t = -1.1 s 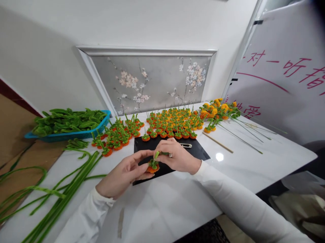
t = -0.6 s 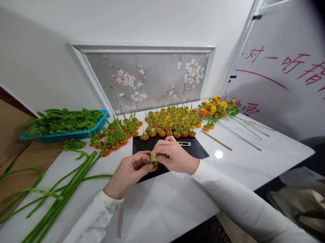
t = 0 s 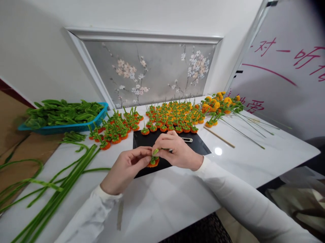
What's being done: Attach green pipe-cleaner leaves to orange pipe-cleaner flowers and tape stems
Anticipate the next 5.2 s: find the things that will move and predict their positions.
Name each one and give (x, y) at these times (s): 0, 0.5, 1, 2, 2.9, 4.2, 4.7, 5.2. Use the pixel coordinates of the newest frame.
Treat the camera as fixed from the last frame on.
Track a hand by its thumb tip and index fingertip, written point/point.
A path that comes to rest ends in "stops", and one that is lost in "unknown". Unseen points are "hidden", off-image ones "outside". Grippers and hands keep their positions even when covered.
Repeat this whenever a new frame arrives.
orange pipe-cleaner flower with green stem: (153, 161) (154, 159) (153, 160) (146, 153) (138, 152) (141, 149) (137, 146) (148, 155)
green floral tape roll: hidden hidden hidden hidden (161, 159) (165, 161) (177, 164) (177, 163)
left hand: (153, 157)/(156, 158) (155, 158)/(156, 160) (155, 158)/(156, 162) (150, 155)/(152, 150) (140, 151)/(142, 147) (144, 151)/(145, 145) (136, 150)/(140, 146) (150, 152)/(150, 152)
right hand: (155, 152)/(154, 155) (154, 152)/(154, 153) (153, 154)/(152, 156) (156, 151)/(155, 151) (151, 158)/(152, 143) (154, 153)/(152, 153) (156, 148)/(154, 151) (155, 148)/(154, 149)

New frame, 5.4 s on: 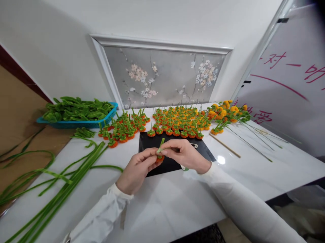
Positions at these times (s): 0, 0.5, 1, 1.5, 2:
orange pipe-cleaner flower with green stem: (159, 156) (157, 155) (147, 147) stops
green floral tape roll: (185, 167) (183, 163) (182, 161) (180, 162) (176, 159)
left hand: (159, 155)/(163, 153) (158, 154)/(159, 155) (151, 149)/(150, 150) (151, 149)/(151, 147) (150, 149)/(150, 147)
right hand: (163, 152)/(159, 152) (162, 156)/(158, 150) (171, 157)/(163, 136) (161, 147)/(157, 143) (174, 165)/(172, 153)

